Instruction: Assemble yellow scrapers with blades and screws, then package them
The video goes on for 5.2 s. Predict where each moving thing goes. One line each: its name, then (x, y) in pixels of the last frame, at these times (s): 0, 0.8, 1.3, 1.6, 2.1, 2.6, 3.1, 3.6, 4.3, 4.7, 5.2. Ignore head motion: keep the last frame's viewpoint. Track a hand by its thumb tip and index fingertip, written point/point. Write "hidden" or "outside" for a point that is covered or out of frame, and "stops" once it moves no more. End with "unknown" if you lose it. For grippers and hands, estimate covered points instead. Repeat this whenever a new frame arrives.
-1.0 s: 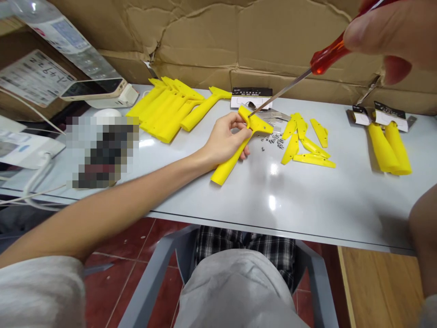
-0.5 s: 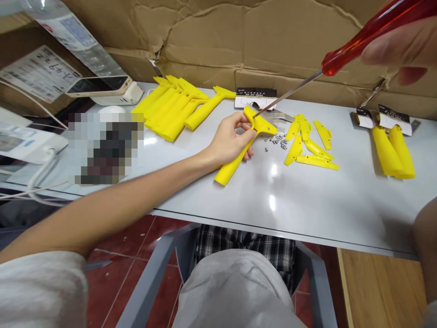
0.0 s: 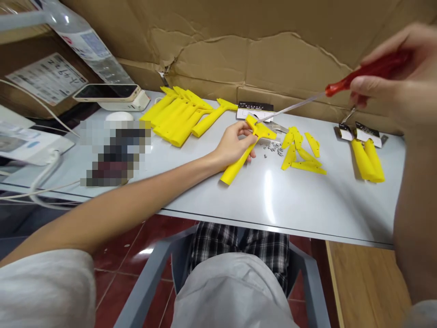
yellow scraper: (245, 152) (248, 154) (246, 153) (245, 150) (258, 152) (270, 155) (276, 154) stops
red-handled screwdriver: (330, 90) (321, 122) (312, 128) (306, 132) stops
black and white card sleeve: (255, 111) (255, 111) (255, 111) (255, 111) (255, 111) (255, 111) (256, 111) (258, 110) (258, 107) (258, 110) (263, 95)
left hand: (259, 137)/(255, 133) (263, 139)/(259, 132) (258, 137)/(257, 132) (255, 132)/(255, 128) (264, 131)/(261, 126) (265, 125)/(260, 127) (240, 119)/(236, 108) (243, 118)/(240, 111) (245, 113)/(238, 100) (244, 108)/(236, 98) (249, 105)/(243, 95)
right hand: (344, 95)/(358, 79) (329, 131)/(343, 128) (319, 138)/(325, 138) (314, 140)/(318, 141) (266, 158)/(266, 159) (261, 170)/(261, 161) (272, 162)/(264, 157) (273, 164)/(265, 158) stops

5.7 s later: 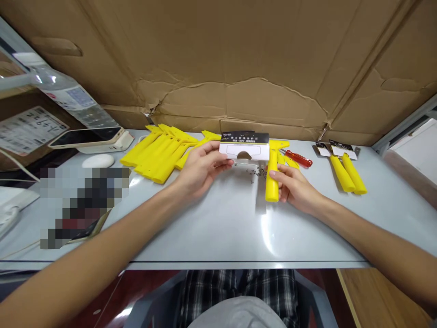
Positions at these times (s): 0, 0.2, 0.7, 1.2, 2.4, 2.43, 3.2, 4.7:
yellow scraper: (273, 169) (277, 168) (287, 153) (289, 156) (289, 156) (288, 156) (283, 161) (279, 166)
black and white card sleeve: (244, 148) (251, 153) (255, 174) (255, 185) (259, 170) (259, 171) (261, 186) (258, 190)
left hand: (229, 157)/(228, 149) (238, 164)/(238, 157) (247, 183)/(251, 174) (249, 192)/(251, 187) (252, 176)/(248, 171) (252, 176)/(248, 172) (262, 196)/(254, 180) (266, 199)/(256, 179)
right hand: (267, 173)/(264, 174) (270, 167)/(268, 169) (280, 157)/(276, 162) (283, 154)/(282, 160) (271, 168)/(272, 157) (271, 169)/(272, 157) (269, 170)/(268, 166) (259, 192)/(256, 177)

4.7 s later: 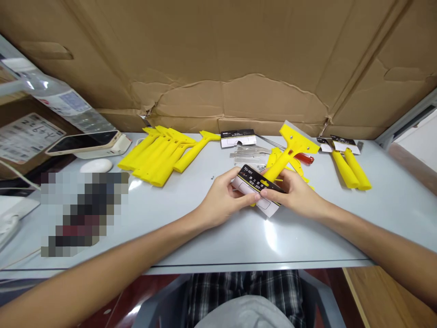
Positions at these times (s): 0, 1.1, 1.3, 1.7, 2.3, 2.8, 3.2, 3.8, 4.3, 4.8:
yellow scraper: (280, 164) (268, 175) (268, 176) (254, 190) (257, 190) (256, 213) (268, 190) (270, 194) (268, 222) (259, 214)
black and white card sleeve: (258, 190) (279, 158) (279, 158) (271, 169) (277, 164) (268, 179) (249, 160) (245, 167) (248, 192) (251, 182)
left hand: (267, 199)/(256, 178) (263, 214)/(261, 173) (262, 216)/(263, 173) (257, 209)/(265, 184) (263, 199)/(267, 185) (255, 179)/(253, 177) (243, 170)/(243, 164) (244, 168)/(236, 153) (243, 188)/(246, 183) (241, 172)/(248, 174)
right hand: (259, 192)/(256, 176) (282, 156)/(284, 145) (282, 157)/(286, 145) (275, 166)/(277, 157) (279, 161)/(282, 153) (274, 165)/(272, 162) (258, 194)/(262, 171) (261, 198)/(259, 175) (264, 223)/(249, 194) (250, 223)/(249, 195)

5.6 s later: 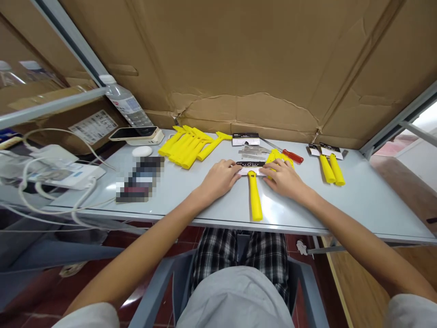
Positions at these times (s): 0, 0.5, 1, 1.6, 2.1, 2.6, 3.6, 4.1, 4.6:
yellow scraper: (254, 190) (254, 187) (250, 190) (293, 169) (337, 161) (339, 166) stops
black and white card sleeve: (251, 169) (251, 167) (249, 167) (289, 146) (333, 149) (333, 150) (336, 155) stops
left hand: (240, 175)/(242, 170) (235, 191)/(233, 177) (235, 194)/(234, 181) (235, 194)/(233, 181) (234, 194)/(234, 183) (234, 194)/(234, 183) (192, 141)/(182, 135) (193, 146)/(182, 141) (186, 139)/(176, 138)
right hand: (265, 178)/(260, 172) (279, 183)/(276, 184) (246, 176)/(254, 174) (291, 158)/(293, 154) (330, 155)/(339, 152) (329, 152)/(334, 148) (290, 148)/(292, 148) (287, 148)/(290, 149) (284, 148)/(287, 151)

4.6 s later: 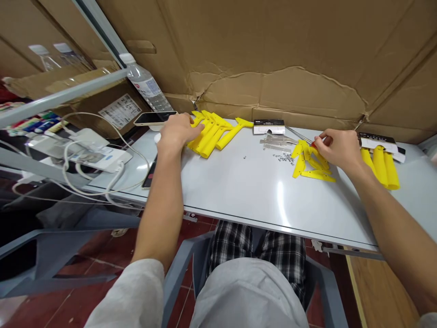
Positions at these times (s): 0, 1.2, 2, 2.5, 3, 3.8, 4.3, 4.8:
red-handled screwdriver: (313, 144) (315, 141) (333, 153) stops
yellow scraper: (232, 133) (250, 113) (289, 144) (285, 158) (289, 155) (282, 167) (275, 169) (275, 168)
left hand: (205, 125)/(195, 124) (247, 132)/(243, 130) (285, 166)/(279, 165) (280, 154)/(287, 157) unknown
right hand: (318, 138)/(318, 142) (311, 143)/(311, 146) (300, 136)/(295, 147) (295, 141)/(290, 147) (300, 140)/(296, 145) (289, 145)/(285, 153) (311, 152)/(307, 151) (303, 153)/(297, 153)

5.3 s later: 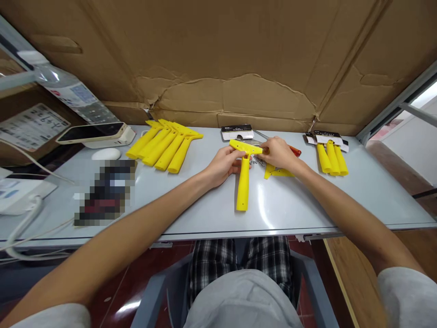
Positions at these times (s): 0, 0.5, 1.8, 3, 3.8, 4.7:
steel scraper blade: hidden hidden (257, 142) (250, 149) (250, 147) (248, 150)
left hand: (248, 152)/(247, 151) (248, 152)/(247, 152) (245, 154)/(244, 152) (254, 161)/(250, 161) stops

